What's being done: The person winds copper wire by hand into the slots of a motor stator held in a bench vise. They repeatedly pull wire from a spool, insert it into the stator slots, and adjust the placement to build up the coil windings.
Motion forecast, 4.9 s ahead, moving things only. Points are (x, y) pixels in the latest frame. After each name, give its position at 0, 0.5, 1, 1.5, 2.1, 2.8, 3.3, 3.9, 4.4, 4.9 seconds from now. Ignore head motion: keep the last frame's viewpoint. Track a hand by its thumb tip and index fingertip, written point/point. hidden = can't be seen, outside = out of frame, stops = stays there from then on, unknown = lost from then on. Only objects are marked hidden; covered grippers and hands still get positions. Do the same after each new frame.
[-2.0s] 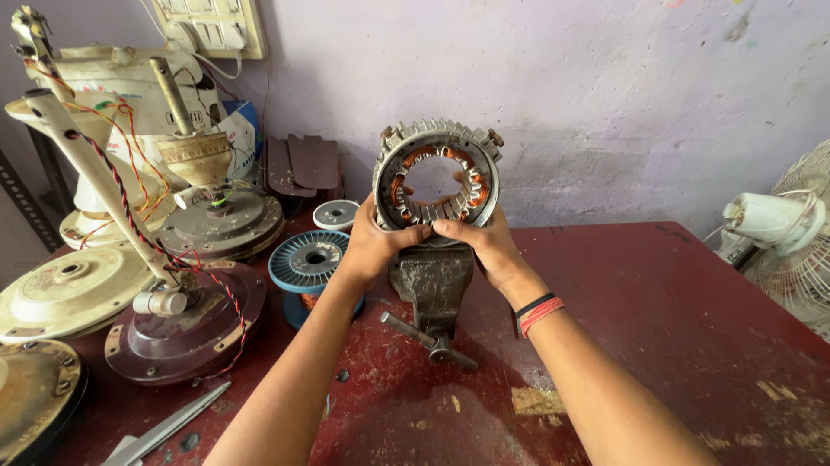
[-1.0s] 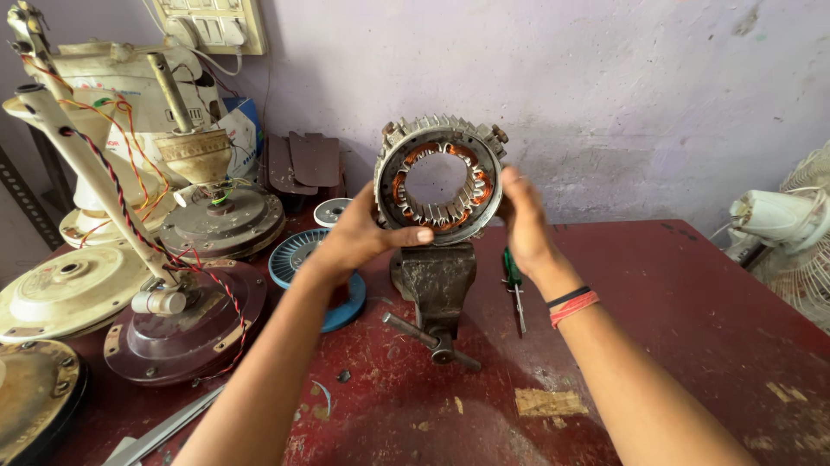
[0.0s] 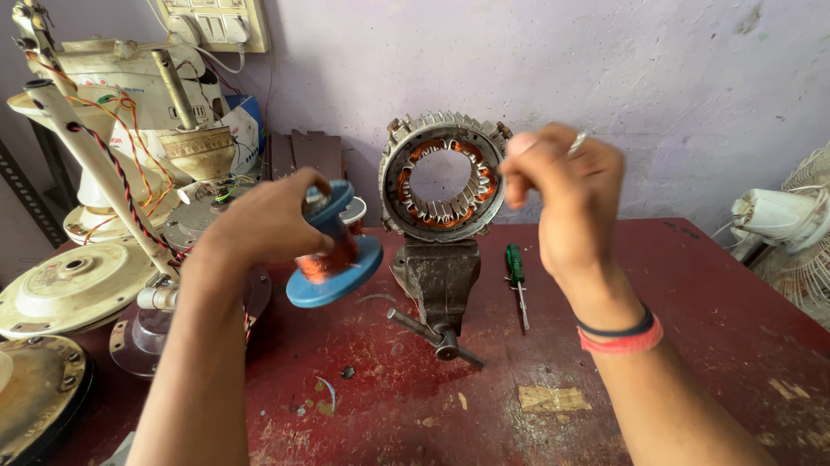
blue spool of copper wire: (328, 246) (346, 200) (247, 127) (212, 110) (225, 114) (299, 265) (312, 270) (310, 306) (301, 292) (301, 292)
loose strand of copper wire: hidden hidden hidden hidden hidden (486, 289) (472, 314) (486, 346) stops
left hand: (323, 250)/(321, 193) (333, 215)/(318, 118) (199, 85)/(185, 63) (120, 94)/(147, 82) (160, 80)/(176, 74) (317, 229)/(282, 218) (329, 246)/(304, 238) (347, 291)/(339, 258) (435, 216)/(383, 149) (442, 255)/(447, 245)
right hand: (522, 141)/(514, 167) (415, 231)/(409, 256) (590, 119)/(568, 191) (679, 106)/(656, 146) (681, 139)/(659, 166) (505, 277)/(500, 270) (514, 336)/(507, 312) (493, 272)/(506, 272) (447, 287)/(497, 288) (458, 310)/(491, 305)

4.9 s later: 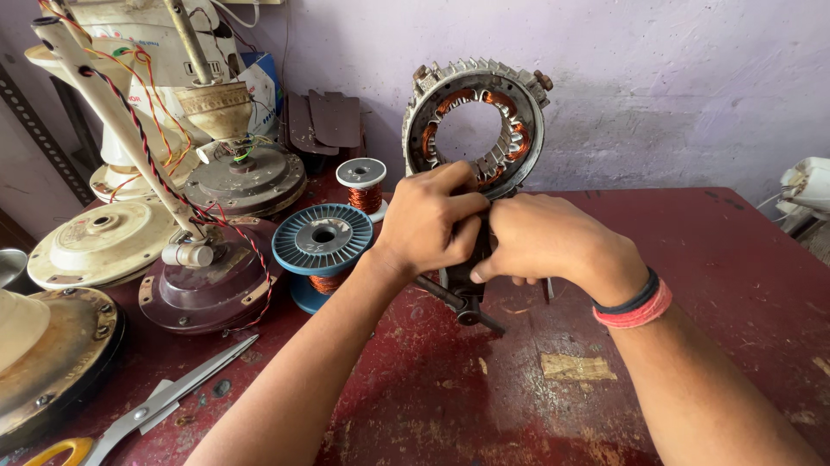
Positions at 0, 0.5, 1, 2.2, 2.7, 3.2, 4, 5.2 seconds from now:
loose strand of copper wire: (516, 309) (497, 310) (481, 301) (512, 239) (512, 244) (516, 261) (507, 252) (481, 251)
left hand: (471, 219)/(477, 208) (459, 223)/(477, 217) (454, 223)/(474, 218) (460, 217)/(470, 213) (458, 215)/(467, 214) (459, 216)/(469, 212) (465, 216)/(469, 212) (466, 179)/(399, 120)
right hand: (484, 277)/(520, 273) (455, 285)/(509, 282) (459, 252)/(489, 267) (517, 200)/(509, 207) (573, 240)/(524, 216) (532, 228)/(509, 220) (510, 169)/(506, 172) (464, 161)/(467, 152)

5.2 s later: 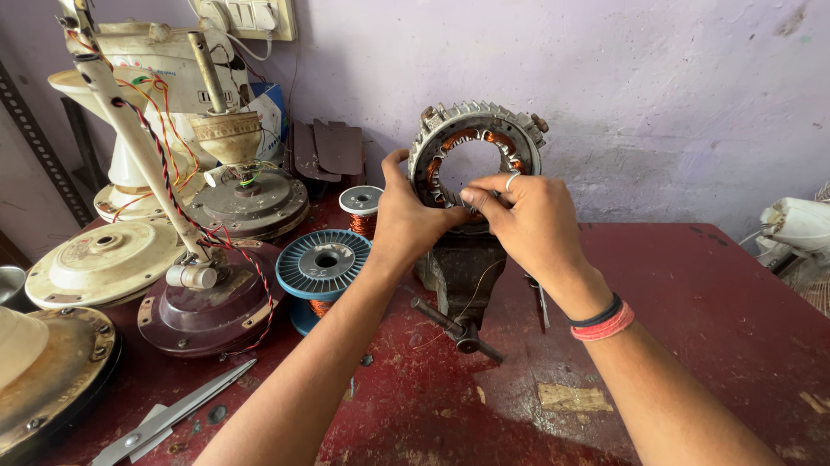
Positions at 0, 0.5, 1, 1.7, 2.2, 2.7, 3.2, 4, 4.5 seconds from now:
loose strand of copper wire: (481, 278) (480, 284) (472, 289) (486, 318) (485, 320) (486, 313) (479, 309) stops
left hand: (468, 209)/(404, 151) (463, 213)/(419, 152) (456, 205)/(420, 154) (386, 152)/(456, 182) (404, 164)/(461, 182) (404, 184)/(454, 180) (418, 215)/(458, 180) (449, 209)/(457, 187) (456, 214)/(456, 191)
right hand: (466, 192)/(469, 184) (494, 216)/(488, 205) (496, 210)/(489, 202) (485, 212)/(471, 198) (484, 213)/(472, 198) (476, 215)/(470, 206) (465, 213)/(466, 214) (457, 229)/(466, 221) (486, 247)/(470, 235)

